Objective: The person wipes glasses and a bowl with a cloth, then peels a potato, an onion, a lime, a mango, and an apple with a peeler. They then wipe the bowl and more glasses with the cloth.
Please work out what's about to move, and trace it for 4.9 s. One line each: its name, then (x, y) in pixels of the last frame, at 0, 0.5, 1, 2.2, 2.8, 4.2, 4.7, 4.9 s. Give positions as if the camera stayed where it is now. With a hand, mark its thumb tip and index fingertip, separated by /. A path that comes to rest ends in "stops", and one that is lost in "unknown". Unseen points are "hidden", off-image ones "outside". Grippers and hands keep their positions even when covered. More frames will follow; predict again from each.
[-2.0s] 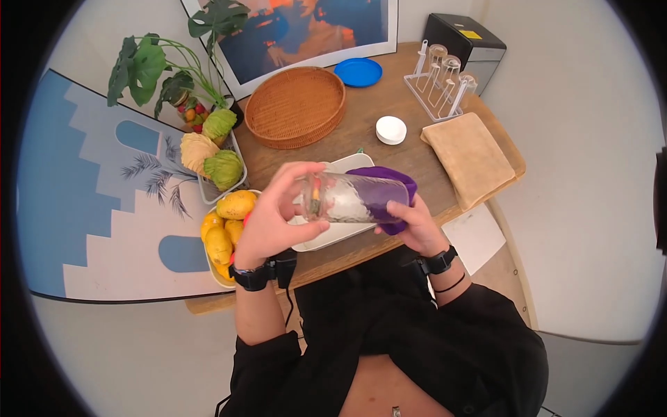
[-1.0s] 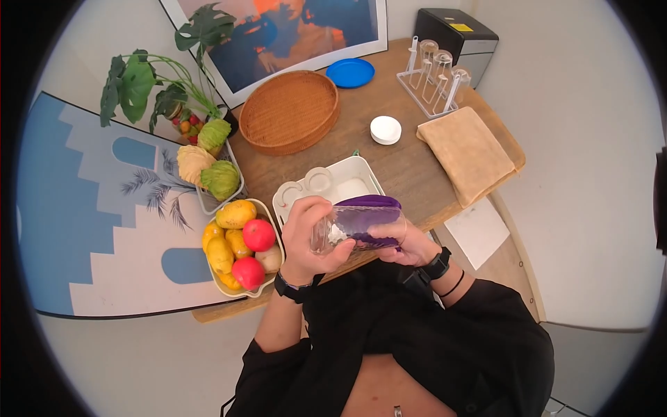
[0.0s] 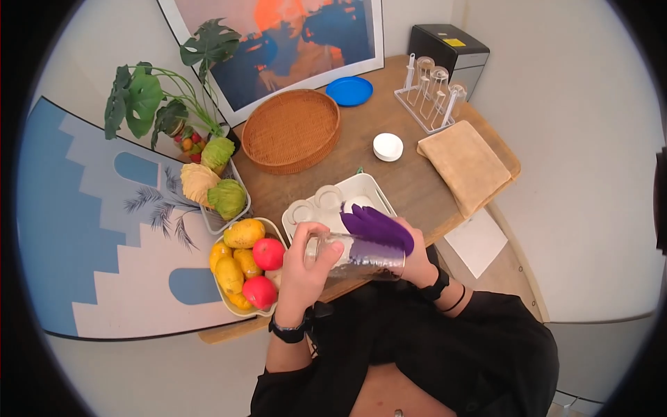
purple cloth: (377, 231) (322, 221) (318, 236) (425, 181) (455, 197) (411, 199) (351, 209) (355, 212)
clear textured drinking glass: (360, 256) (317, 253) (319, 270) (364, 190) (410, 57) (409, 75) stops
clear textured drinking glass: (329, 200) (329, 200) (329, 200) hidden hidden (351, 199) (342, 242) (338, 242)
left hand: (341, 249)/(325, 234) (306, 269)/(277, 232) (305, 295)/(274, 257) (371, 202)/(349, 162) (420, 64)/(409, 41) (341, 225)/(337, 185) (334, 274)/(324, 235) (319, 246)/(308, 225)
right hand: (363, 256)/(369, 220) (320, 250)/(313, 218) (312, 265)/(307, 226) (417, 191)/(415, 183) (452, 201)/(447, 191) (402, 211)/(400, 195) (351, 234)/(342, 201) (345, 241)/(342, 206)

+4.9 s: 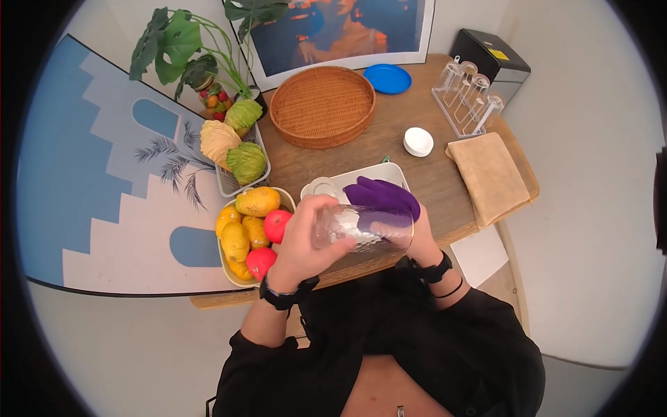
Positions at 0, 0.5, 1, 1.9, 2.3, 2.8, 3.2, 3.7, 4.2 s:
purple cloth: (385, 201) (383, 215) (390, 214) (393, 208) (395, 216) (402, 211) (419, 216) (477, 212) (487, 211)
clear textured drinking glass: (364, 228) (372, 231) (378, 229) (384, 225) (388, 227) (396, 222) (400, 206) (489, 72) (481, 84)
left hand: (344, 229)/(337, 206) (370, 246)/(360, 211) (373, 249)/(361, 207) (373, 228)/(358, 199) (386, 236)/(373, 199) (383, 247)/(379, 195) (379, 191)/(364, 184) (477, 74)/(463, 46) (472, 91)/(463, 69)
right hand: (369, 228)/(372, 192) (378, 231)/(373, 209) (383, 236)/(376, 213) (385, 230)/(386, 208) (387, 235)/(381, 219) (397, 232)/(389, 214) (411, 223)/(424, 203) (469, 217)/(479, 199) (481, 217)/(488, 201)

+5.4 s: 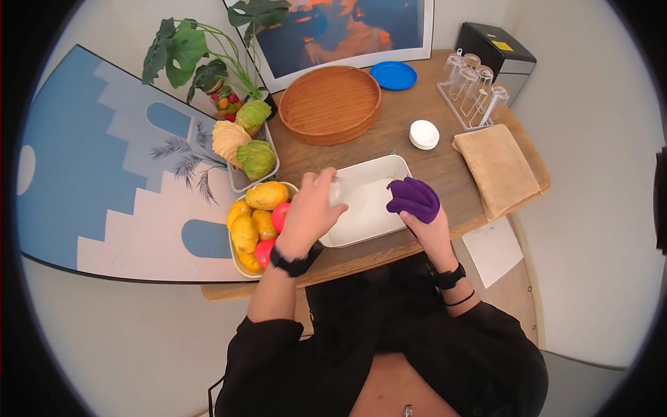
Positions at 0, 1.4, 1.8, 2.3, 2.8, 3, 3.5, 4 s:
purple cloth: (414, 199) (400, 220) (397, 207) (399, 210) (396, 216) (394, 205) (398, 203) (409, 201)
clear textured drinking glass: (332, 193) (374, 229) (369, 224) (366, 227) (364, 230) (369, 226) (378, 225) (359, 211)
left hand: (341, 211)/(331, 175) (357, 206)/(357, 204) (354, 217)/(348, 204) (356, 223)/(345, 205) (358, 237)/(343, 204) (363, 241)/(348, 201) (370, 252)/(354, 200) (347, 214)/(332, 190)
right hand: (401, 214)/(415, 184) (392, 232)/(399, 209) (385, 230)/(391, 195) (380, 233)/(390, 203) (380, 230)/(392, 198) (380, 224)/(389, 193) (386, 225)/(390, 190) (397, 215)/(412, 183)

